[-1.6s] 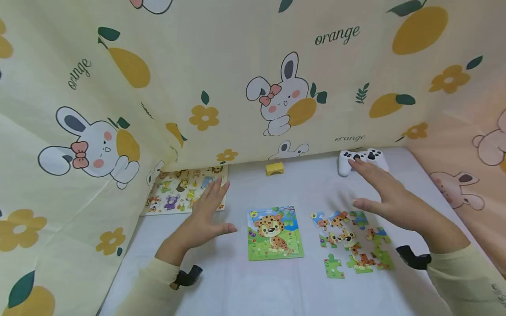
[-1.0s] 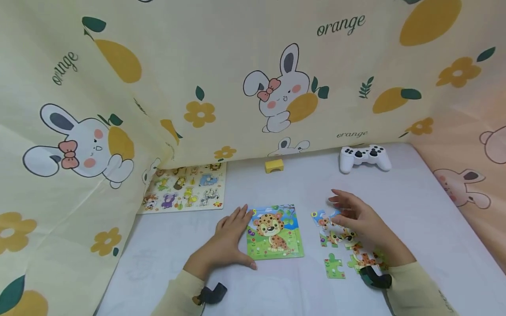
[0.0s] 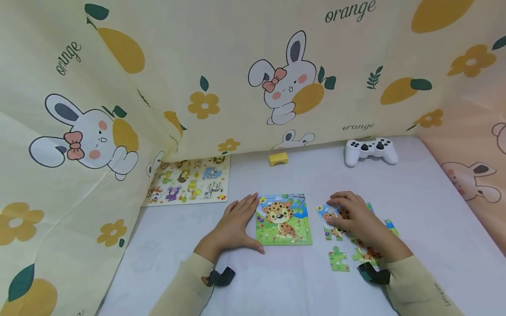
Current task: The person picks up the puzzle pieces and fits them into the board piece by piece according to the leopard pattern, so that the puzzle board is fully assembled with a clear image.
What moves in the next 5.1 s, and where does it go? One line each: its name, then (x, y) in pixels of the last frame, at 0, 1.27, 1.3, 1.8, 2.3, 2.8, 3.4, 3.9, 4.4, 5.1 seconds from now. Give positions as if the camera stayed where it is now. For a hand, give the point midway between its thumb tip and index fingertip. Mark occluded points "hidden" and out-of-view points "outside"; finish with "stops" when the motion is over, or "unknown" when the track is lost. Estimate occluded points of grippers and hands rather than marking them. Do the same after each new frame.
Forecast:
sun and sky corner puzzle piece: (325, 212) (289, 212) (286, 211) (272, 209) (265, 204) stops
right hand: (331, 211) (298, 206) (295, 206) (281, 225) (270, 224) (271, 217) (328, 191) (376, 178) (349, 208) (357, 197)

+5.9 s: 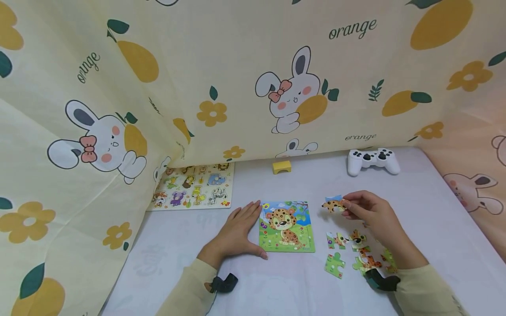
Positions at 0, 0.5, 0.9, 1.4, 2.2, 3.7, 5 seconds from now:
leopard forehead puzzle piece: (334, 205) (306, 208) (284, 215) (280, 213) stops
right hand: (348, 200) (320, 204) (299, 208) (294, 207) (284, 224) (371, 188) (368, 218)

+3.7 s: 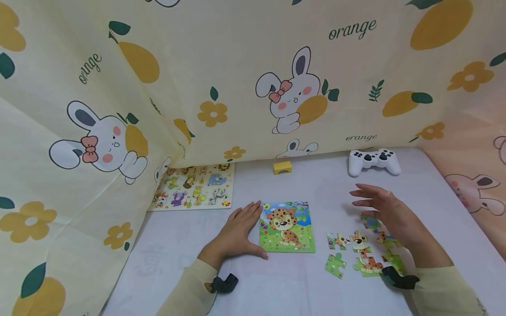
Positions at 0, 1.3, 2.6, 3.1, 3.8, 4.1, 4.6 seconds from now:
blue and green treetop corner puzzle piece: (370, 220) (372, 220) (346, 210) (319, 212) (302, 211) stops
right hand: (372, 188) (368, 219) (353, 203) (327, 204) (306, 202) (306, 205) (303, 209)

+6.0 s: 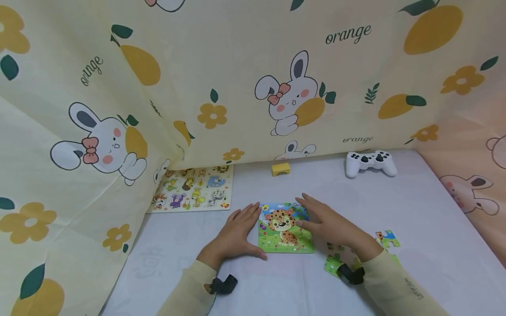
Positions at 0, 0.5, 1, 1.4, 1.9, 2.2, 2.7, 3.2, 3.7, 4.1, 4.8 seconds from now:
flowers and leopard cheek puzzle piece: (333, 246) (333, 246) (333, 246) (335, 240) (340, 231) (347, 224) (343, 217) (328, 218) (309, 220) (293, 222) (275, 225)
right hand: (300, 211) (339, 197) (348, 212) (339, 238) (342, 234) (342, 220) (341, 215) (333, 215) (318, 214) (305, 217) (285, 221)

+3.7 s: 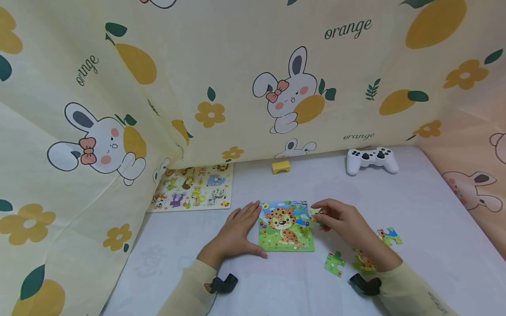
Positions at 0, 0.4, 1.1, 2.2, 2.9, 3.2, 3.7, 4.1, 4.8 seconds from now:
flowers and leopard cheek puzzle piece: (309, 219) (293, 221) (275, 223) (269, 224) stops
right hand: (318, 212) (305, 215) (286, 219) (282, 224) (305, 208) (334, 201) (377, 196) (365, 215) (357, 242)

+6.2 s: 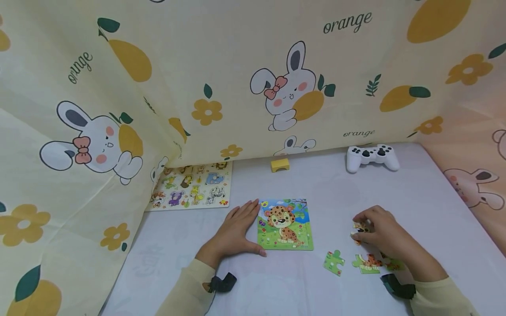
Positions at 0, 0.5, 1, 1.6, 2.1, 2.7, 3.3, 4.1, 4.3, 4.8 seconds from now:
leopard nose puzzle piece: (361, 228) (356, 220) (349, 212) (334, 216) (313, 209) (286, 220) stops
right hand: (357, 229) (352, 219) (353, 210) (340, 209) (322, 207) (297, 216) (291, 218) (287, 234) (288, 235) (301, 217)

